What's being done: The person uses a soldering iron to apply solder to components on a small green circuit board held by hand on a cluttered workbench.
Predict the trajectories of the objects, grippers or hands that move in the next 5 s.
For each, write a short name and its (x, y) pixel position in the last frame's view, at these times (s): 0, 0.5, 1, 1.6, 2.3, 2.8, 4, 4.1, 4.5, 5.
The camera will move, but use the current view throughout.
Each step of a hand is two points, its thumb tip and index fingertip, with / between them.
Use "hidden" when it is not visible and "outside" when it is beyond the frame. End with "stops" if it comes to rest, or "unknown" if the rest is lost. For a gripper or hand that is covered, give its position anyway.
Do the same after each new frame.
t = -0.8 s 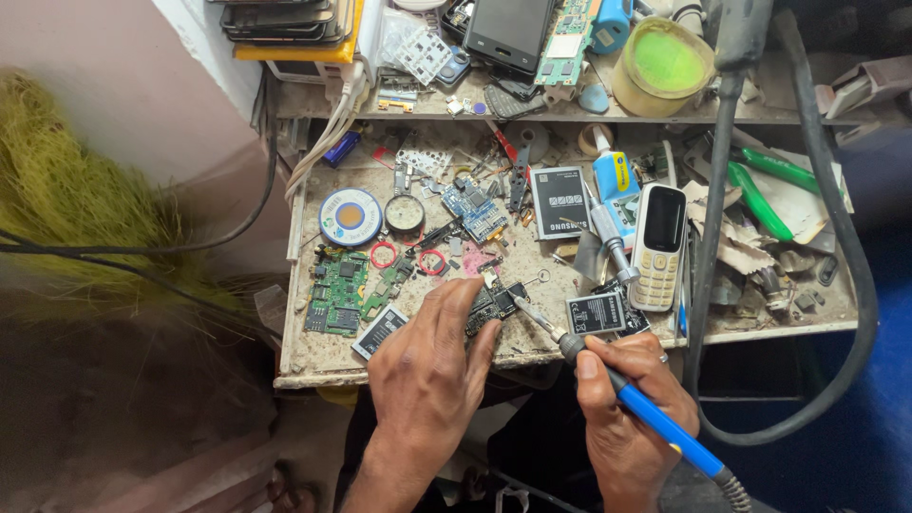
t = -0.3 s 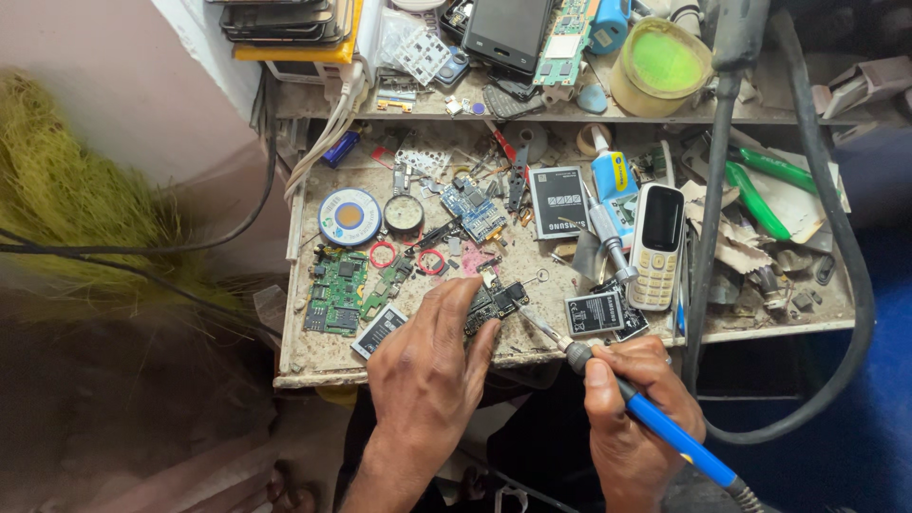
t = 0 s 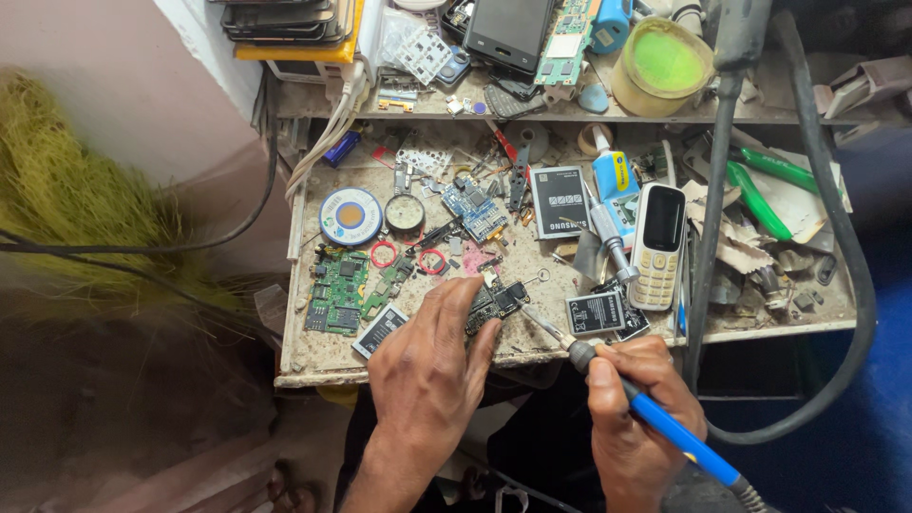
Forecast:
blue-handled soldering iron: (637, 400) (626, 393) (631, 402) (639, 405) (639, 404) (638, 404) (634, 403) (638, 406) (644, 403) (675, 366)
right hand: (594, 361)/(603, 354) (579, 357)/(589, 343) (584, 360)/(596, 352) (594, 366)/(604, 357) (593, 363)/(601, 357) (594, 366)/(603, 356) (589, 361)/(601, 356) (595, 363)/(605, 363) (603, 365)/(614, 353) (643, 351)/(645, 337)

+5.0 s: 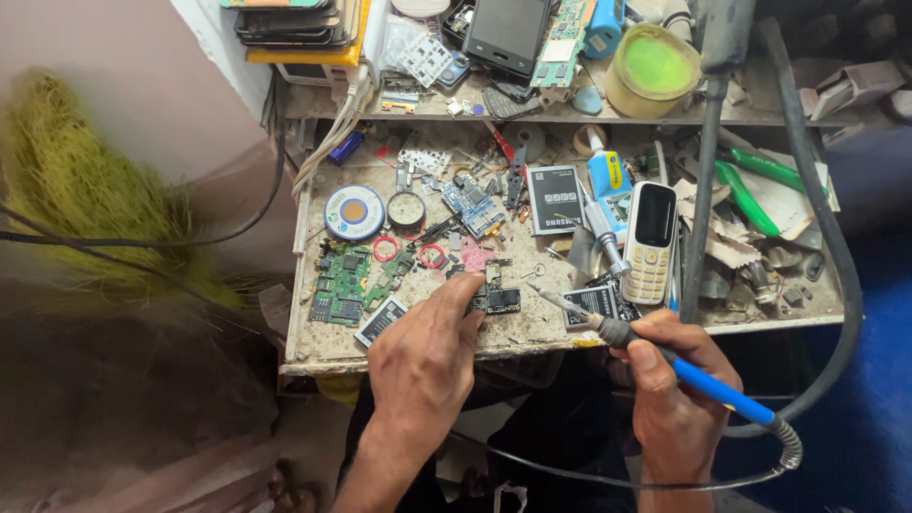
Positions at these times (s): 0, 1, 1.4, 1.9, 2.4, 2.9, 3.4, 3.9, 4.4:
blue-handled soldering iron: (667, 361) (670, 366) (671, 366) (674, 367) (686, 363) (689, 364) (689, 363) (685, 363) (676, 369)
left hand: (477, 317)/(475, 276) (495, 326)/(492, 301) (488, 325)/(505, 291) (495, 317)/(496, 308) (505, 306)/(506, 292) (501, 308)/(512, 303) (505, 311)/(506, 294) (496, 318)/(480, 301) (481, 336)/(498, 292)
right hand: (636, 347)/(638, 333) (639, 343)/(640, 331) (642, 341)/(645, 330) (644, 341)/(646, 329) (665, 339)/(662, 325) (667, 338)/(666, 320) (665, 336)/(664, 321) (660, 337)/(663, 322) (646, 343)/(651, 329)

